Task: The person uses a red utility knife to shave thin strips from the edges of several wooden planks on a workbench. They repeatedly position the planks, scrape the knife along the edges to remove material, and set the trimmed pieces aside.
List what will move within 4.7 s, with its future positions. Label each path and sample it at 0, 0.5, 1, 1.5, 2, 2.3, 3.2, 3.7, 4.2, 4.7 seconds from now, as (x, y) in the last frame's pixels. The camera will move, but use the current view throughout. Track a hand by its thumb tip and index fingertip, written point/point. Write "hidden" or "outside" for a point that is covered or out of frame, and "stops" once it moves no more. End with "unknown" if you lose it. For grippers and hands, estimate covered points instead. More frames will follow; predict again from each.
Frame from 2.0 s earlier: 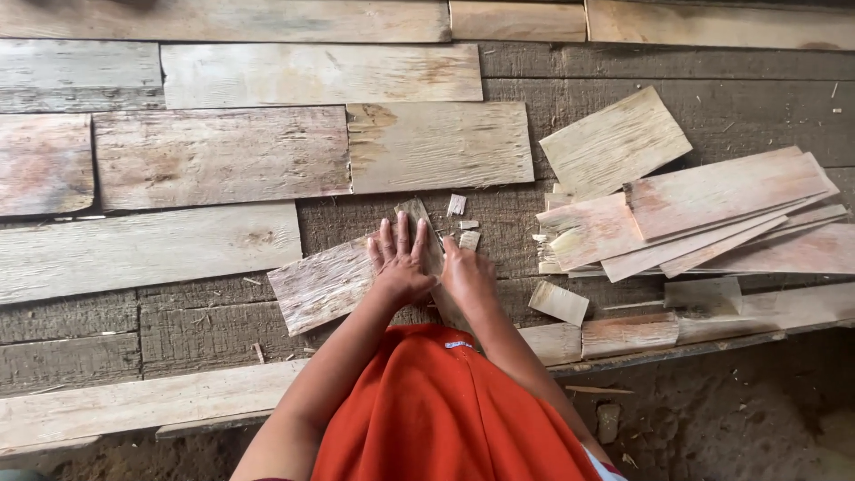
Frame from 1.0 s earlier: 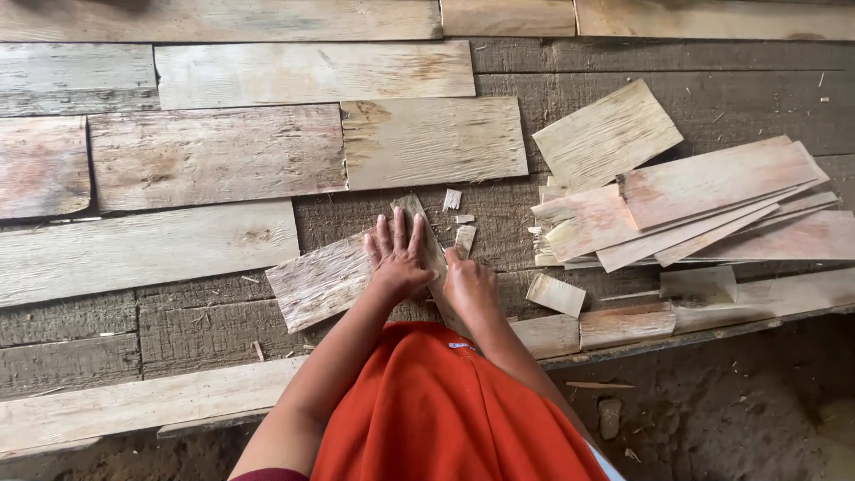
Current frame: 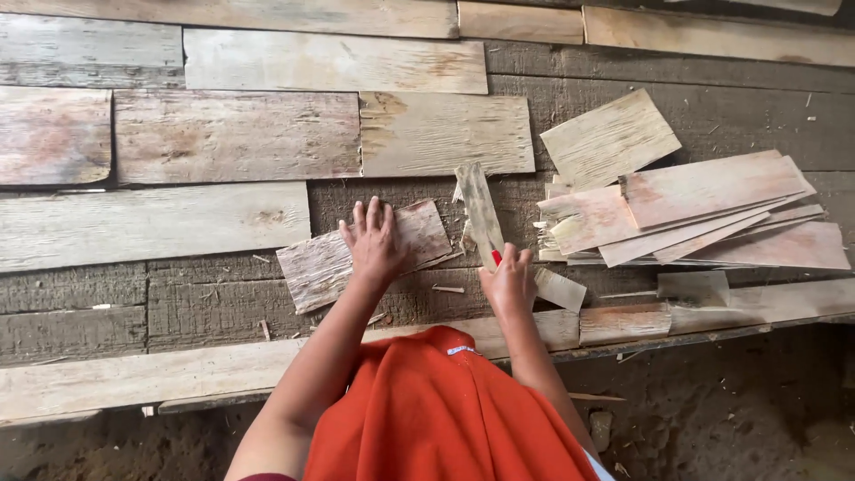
red utility knife: (497, 258) (461, 270) (461, 274) (460, 268) (462, 271) (463, 271) (458, 271) (459, 269) (459, 269) (474, 264)
long narrow gray straightedge strip: (494, 254) (503, 271) stops
left hand: (409, 250)/(389, 210) (448, 265)/(423, 218) (451, 261)/(423, 214) (451, 260)/(426, 214) (449, 258)/(425, 215) (447, 258)/(424, 214) (453, 260)/(426, 212) (453, 260)/(426, 213) (453, 260)/(427, 214) (429, 251)/(431, 242)
right hand: (485, 272)/(505, 252) (456, 280)/(462, 274) (461, 282)/(466, 272) (455, 277)/(465, 274) (456, 277)/(464, 269) (458, 281)/(467, 270) (458, 281)/(466, 277) (454, 280)/(464, 274) (455, 281)/(463, 277) (462, 265)/(467, 258)

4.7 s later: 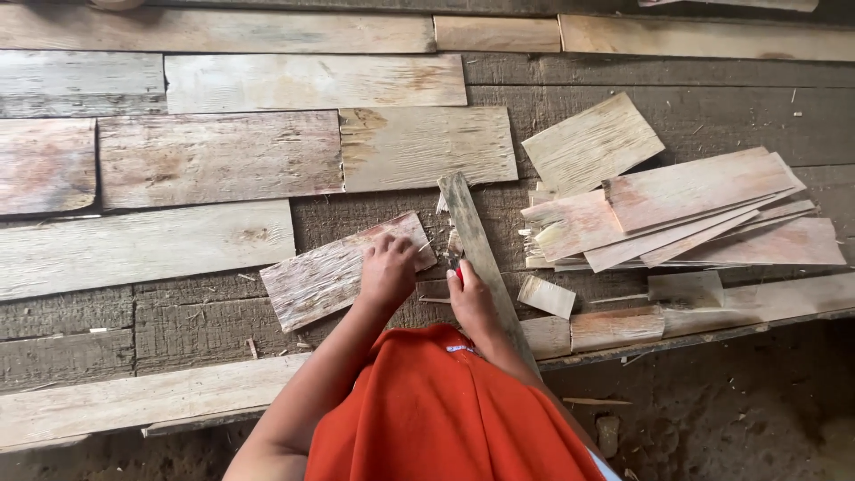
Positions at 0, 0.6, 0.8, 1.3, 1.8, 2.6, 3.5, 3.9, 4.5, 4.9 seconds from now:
red utility knife: (460, 273) (461, 312) (470, 311) (487, 311) (485, 266) (477, 258) (446, 280) (452, 278) (465, 294) (471, 283)
short mottled pinkish wooden plank: (347, 271) (347, 268) (347, 269) (348, 268) (345, 271) (360, 254) (385, 270) (385, 270) (383, 262) (363, 249)
long narrow gray straightedge strip: (490, 275) (490, 275) (490, 275) (490, 275) (481, 264) (474, 256) (484, 268) stops
thin pale wood sliver: (426, 246) (435, 257) (434, 256) (433, 259) (429, 255) (478, 225) (476, 236) stops
left hand: (416, 261)/(418, 252) (426, 268)/(424, 261) (425, 267)/(425, 261) (423, 267)/(424, 266) (420, 258)/(425, 254) (370, 236)/(385, 211) (360, 271)/(344, 236) (401, 284)/(380, 242) (360, 251)/(297, 231) (345, 257)/(340, 248)
right hand: (447, 274)/(453, 266) (447, 270)/(445, 256) (447, 269)/(445, 254) (441, 276)/(441, 255) (477, 262)/(483, 257) (469, 261)/(473, 247) (440, 296)/(436, 282) (449, 290)/(441, 280) (437, 291)/(436, 279) (445, 267)/(443, 259)

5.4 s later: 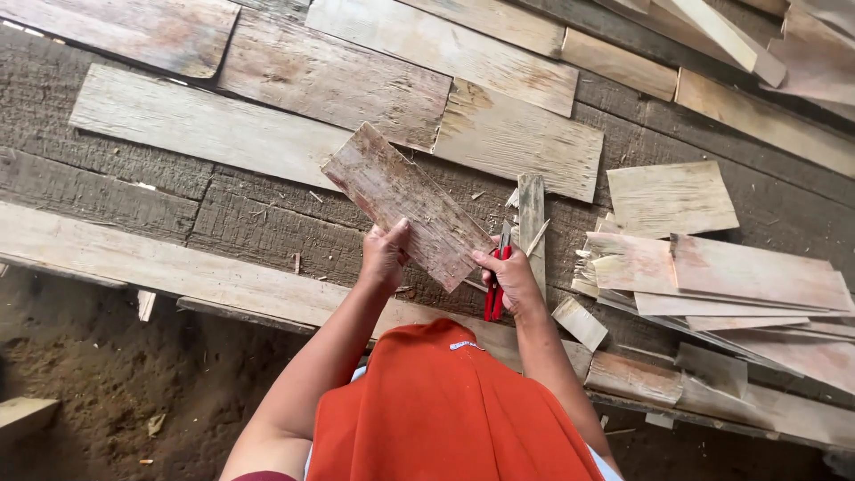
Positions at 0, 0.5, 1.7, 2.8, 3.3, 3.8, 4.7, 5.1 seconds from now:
red utility knife: (498, 274) (477, 248) (401, 247) (115, 120) outside outside outside outside
short mottled pinkish wooden plank: (407, 207) (380, 217) (266, 186) outside outside outside stops
left hand: (404, 223)/(398, 219) (362, 204)/(361, 199) (277, 197)/(279, 201) (11, 124)/outside outside outside outside outside
right hand: (473, 252)/(488, 240) (443, 252)/(460, 232) (369, 222)/(374, 218) (83, 124)/(115, 100) outside outside/(2, 64) outside outside

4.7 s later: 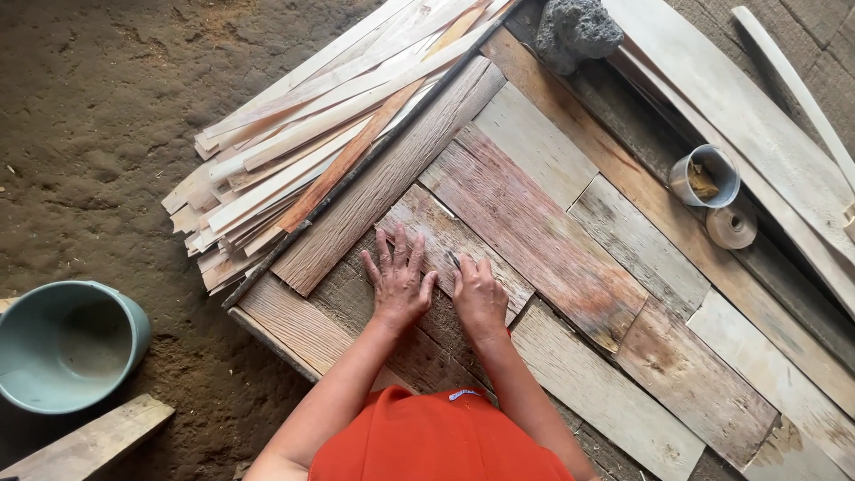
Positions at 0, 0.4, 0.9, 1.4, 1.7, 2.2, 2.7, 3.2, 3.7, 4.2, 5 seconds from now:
red utility knife: (458, 265) (456, 264) (454, 263) (454, 260) (455, 271) (461, 259) (380, 283) (367, 296) (452, 299) (469, 289) (466, 283)
left hand: (436, 274)/(422, 236) (439, 275)/(423, 238) (438, 273)/(418, 235) (436, 275)/(414, 236) (414, 253)/(405, 228) (435, 280)/(426, 249) (392, 243)/(420, 225) (371, 262)/(399, 246) (445, 299)/(441, 251) (443, 292)/(418, 247) (444, 286)/(422, 242)
right hand: (458, 275)/(461, 264) (455, 273)/(459, 264) (455, 270)/(458, 265) (456, 271)/(460, 267) (443, 280)/(458, 264) (454, 273)/(456, 264) (369, 244)/(366, 253) (379, 257)/(403, 229) (432, 260)/(438, 254) (447, 303)/(480, 265) (449, 292)/(476, 263)

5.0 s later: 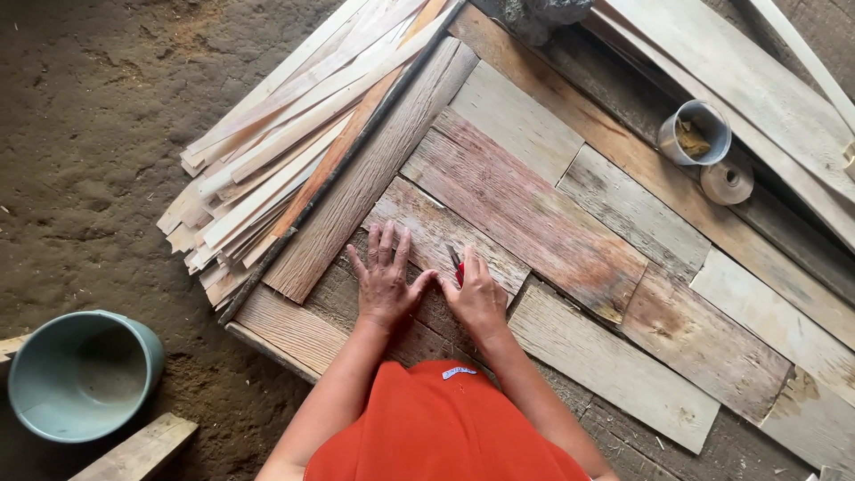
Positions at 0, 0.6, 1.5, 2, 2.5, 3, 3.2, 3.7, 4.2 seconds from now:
red utility knife: (458, 270) (457, 271) (463, 270) (463, 271) (481, 268) (474, 266) (486, 274) (552, 342) (570, 349)
left hand: (436, 275)/(408, 233) (436, 275)/(408, 231) (437, 275)/(407, 230) (435, 270)/(407, 230) (435, 271)/(407, 232) (434, 273)/(405, 232) (434, 271)/(406, 231) (503, 326)/(501, 286) (518, 331)/(512, 286)
right hand: (441, 280)/(466, 248) (441, 279)/(467, 248) (452, 283)/(474, 247) (451, 284)/(473, 249) (476, 276)/(484, 263) (476, 277)/(478, 273) (479, 281)/(488, 279) (538, 356)/(554, 341) (551, 378)/(567, 336)

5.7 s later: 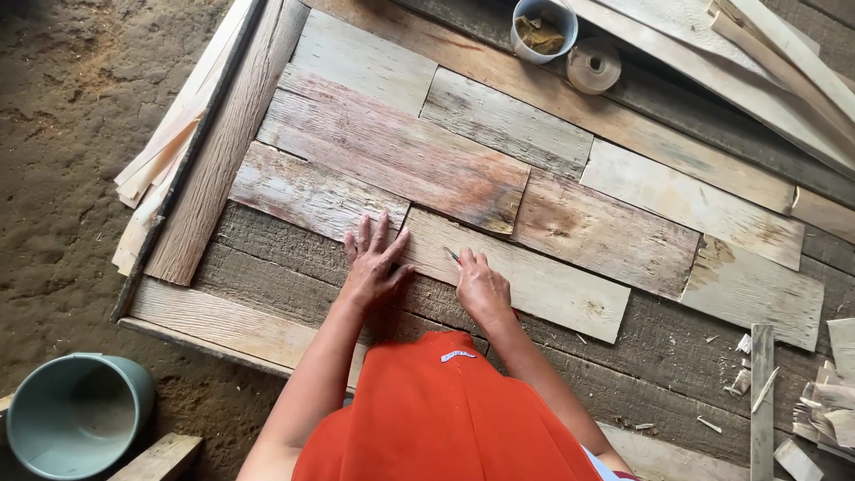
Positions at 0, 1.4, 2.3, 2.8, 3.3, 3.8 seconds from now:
red utility knife: (458, 261) (461, 261) (459, 259) (461, 261) (450, 262) (427, 248)
left hand: (413, 268)/(407, 232) (405, 265)/(405, 233) (405, 266)/(404, 231) (407, 268)/(406, 231) (384, 254)/(371, 220) (389, 258)/(383, 229)
right hand: (464, 269)/(462, 260) (461, 265)/(463, 260) (460, 266)/(462, 260) (458, 267)/(465, 264) (449, 270)/(454, 264) (428, 254)/(431, 243)

